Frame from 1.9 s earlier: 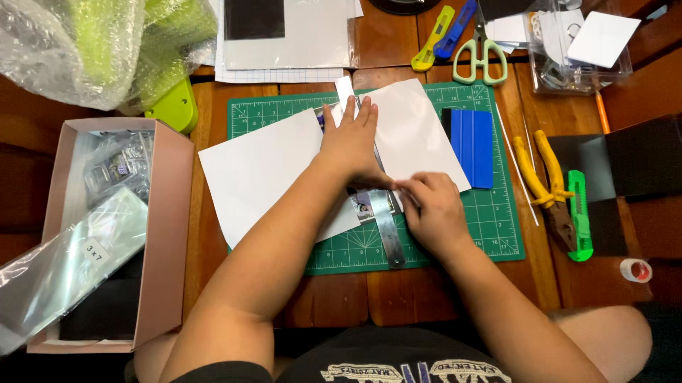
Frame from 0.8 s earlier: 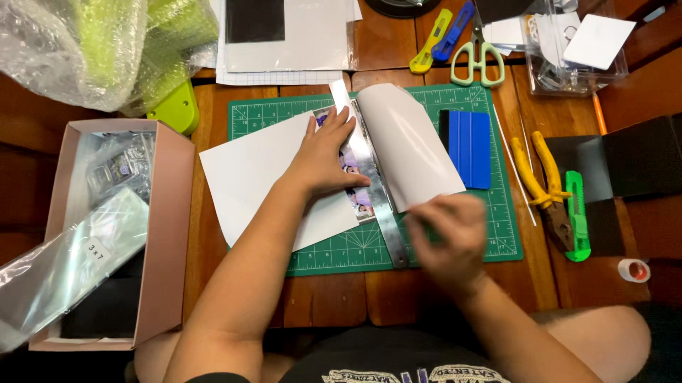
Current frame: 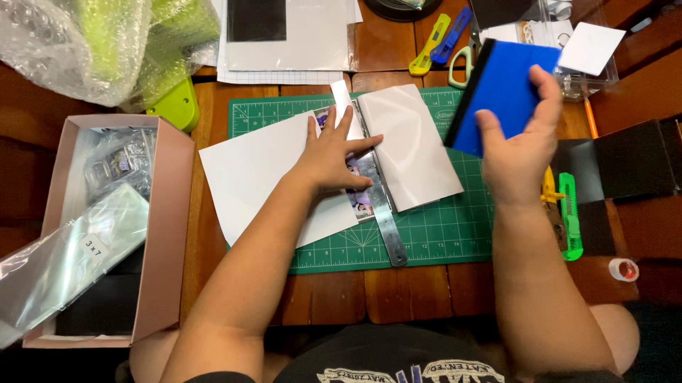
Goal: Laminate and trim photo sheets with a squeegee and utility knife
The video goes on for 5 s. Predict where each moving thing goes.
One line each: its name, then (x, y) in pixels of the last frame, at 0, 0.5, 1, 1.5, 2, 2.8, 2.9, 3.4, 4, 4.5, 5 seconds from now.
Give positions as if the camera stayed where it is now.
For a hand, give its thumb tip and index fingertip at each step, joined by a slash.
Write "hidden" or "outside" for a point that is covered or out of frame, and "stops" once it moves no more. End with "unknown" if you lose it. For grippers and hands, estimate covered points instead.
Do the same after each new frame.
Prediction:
blue squeegee: (503, 96) (420, 149) stops
left hand: (370, 185)/(382, 138) (371, 186)/(361, 117) (375, 189)/(358, 109) stops
right hand: (483, 113)/(538, 71) (411, 169)/(429, 148) (391, 265)/(395, 236) (392, 263)/(394, 236) (393, 261)/(395, 232) (394, 261)/(396, 231) (393, 261)/(397, 231) (394, 258)/(396, 234) stops

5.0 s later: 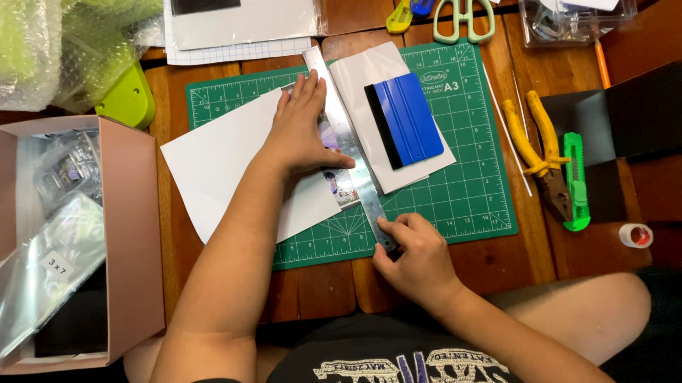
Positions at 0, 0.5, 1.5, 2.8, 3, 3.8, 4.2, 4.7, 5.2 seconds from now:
green utility knife: (575, 181) (575, 181) (575, 181) (575, 181) (575, 181) (591, 174) (526, 128) (396, 97) (365, 95)
steel ruler: (348, 147) (348, 147) (345, 149) (348, 154) (356, 150) (301, 183) stops
left hand: (356, 169)/(322, 82) (355, 170)/(322, 82) (355, 169)/(322, 82) (358, 176)/(325, 84) (362, 190)/(327, 86) (354, 187)/(319, 80) stops
right hand: (381, 246)/(380, 223) (382, 245)/(380, 224) (379, 246)/(380, 226) (377, 249)/(379, 228) (376, 251)/(379, 228) (589, 176)/(602, 173) (531, 132)/(525, 107) (409, 80)/(403, 86) (373, 106)/(376, 77)

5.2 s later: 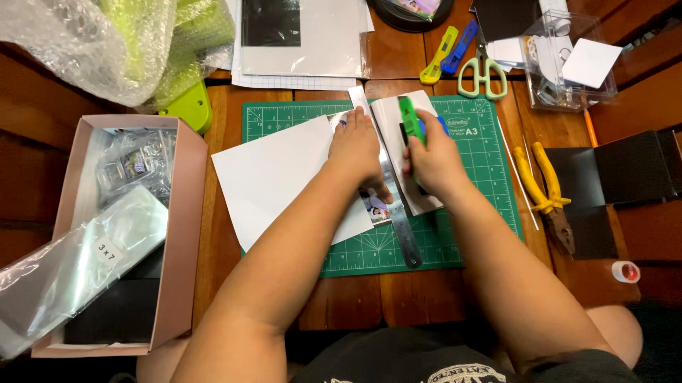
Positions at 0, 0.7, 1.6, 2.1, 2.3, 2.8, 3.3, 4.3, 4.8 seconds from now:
green utility knife: (412, 128) (374, 118) (373, 123) (382, 150) (387, 166) (402, 200) (412, 225) (436, 200) (376, 118)
left hand: (389, 205)/(367, 119) (373, 189)/(366, 117) (374, 176)/(368, 114) (377, 185)/(367, 117) (378, 189)/(368, 116) (395, 202)/(368, 117) (396, 204)/(368, 118) (393, 203)/(368, 118) (376, 189)/(367, 117)
right hand: (411, 138)/(414, 116) (384, 131)/(377, 109) (382, 136)/(376, 116) (388, 161)/(385, 137) (392, 174)/(386, 150) (412, 219)/(405, 191) (425, 253)/(417, 219) (443, 225)/(432, 191) (383, 131)/(379, 108)

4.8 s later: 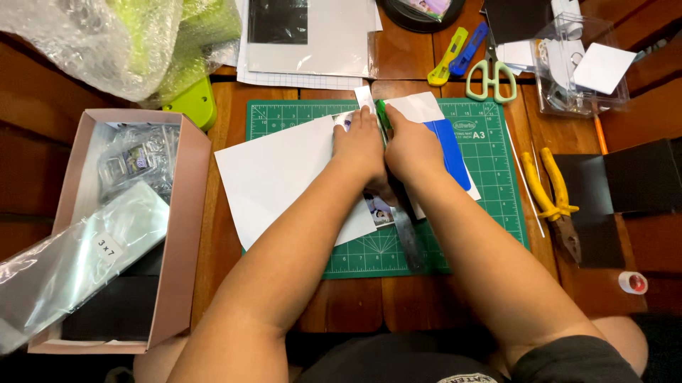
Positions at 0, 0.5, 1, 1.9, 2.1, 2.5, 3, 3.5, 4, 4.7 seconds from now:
green utility knife: (384, 117) (381, 117) (381, 117) (387, 138) (388, 143) (399, 176) (410, 204) (416, 224) (420, 237) (394, 127)
left hand: (381, 189)/(375, 116) (379, 184)/(373, 114) (379, 176)/(374, 115) (384, 187)/(374, 115) (383, 189)/(373, 116) (387, 193)/(376, 115) (403, 204)/(375, 117) (402, 205)/(375, 116) (401, 205)/(375, 116) (384, 195)/(375, 117)
right hand: (390, 131)/(387, 108) (389, 129)/(386, 107) (388, 129)/(384, 109) (395, 153)/(392, 130) (396, 157)/(393, 134) (405, 189)/(402, 164) (421, 227)/(415, 199) (426, 253)/(421, 219) (433, 269)/(425, 236) (403, 147)/(398, 119)

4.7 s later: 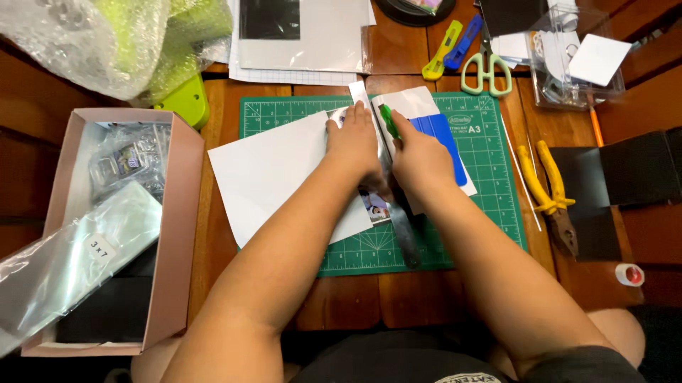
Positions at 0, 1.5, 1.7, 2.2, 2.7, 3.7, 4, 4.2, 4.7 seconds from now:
green utility knife: (389, 122) (379, 134) (383, 152) (400, 191) (416, 228) (664, 229) (620, 204) (600, 201) (605, 215)
magnet sheet with glossy white backing: (408, 104) (408, 104) (408, 104) (408, 104) (408, 104) (408, 104) (408, 104) (408, 104) (427, 137)
left hand: (380, 191)/(369, 112) (374, 174)/(368, 111) (376, 184)/(368, 112) (386, 190)/(369, 112) (397, 200)/(369, 112) (390, 201)/(366, 106) (390, 201)/(366, 107) (391, 201)/(366, 106) (398, 202)/(368, 112)
right hand: (397, 143)/(392, 114) (387, 145)/(385, 124) (394, 160)/(390, 138) (410, 207)/(406, 181) (426, 253)/(420, 223) (671, 226)/(627, 251) (615, 217)/(617, 207) (600, 208)/(611, 191) (453, 176)/(475, 163)

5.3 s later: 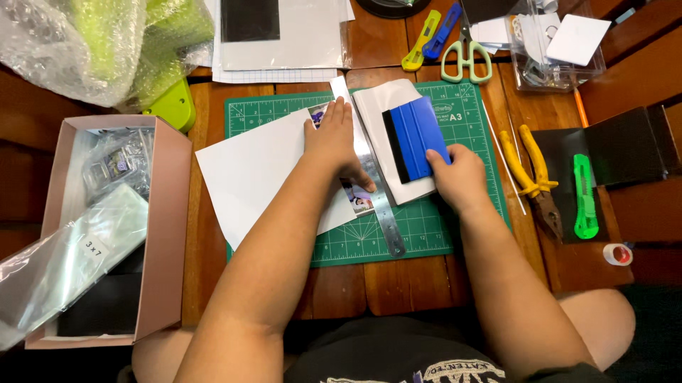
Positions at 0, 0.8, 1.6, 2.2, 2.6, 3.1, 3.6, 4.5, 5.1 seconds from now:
blue squeegee: (417, 138) (439, 141) (438, 141) (429, 145) (417, 140) (406, 129) (542, 117) (552, 148) (552, 148)
steel ruler: (368, 167) (368, 167) (367, 165) (370, 164) (368, 166) (365, 186) stops
magnet sheet with glossy white backing: (377, 129) (406, 127) (405, 125) (395, 133) (393, 134) (376, 137) (413, 146) (398, 117) (421, 153)
photo sheet with white backing: (267, 171) (267, 171) (273, 178) (274, 180) (274, 180) stops
left hand: (378, 194)/(348, 106) (379, 195)/(348, 106) (378, 184)/(355, 131) (383, 176)/(355, 134) (383, 170)/(363, 140) (365, 148)/(372, 137) (404, 157)/(373, 130) (382, 153)/(385, 110) (399, 143)/(400, 122)
right hand: (431, 151)/(439, 156) (439, 158)/(448, 141) (424, 175)/(438, 154) (409, 167)/(452, 136) (421, 147)/(437, 141) (424, 116)/(416, 124) (568, 120)/(580, 109) (430, 154)/(411, 148) (458, 151)/(477, 114)

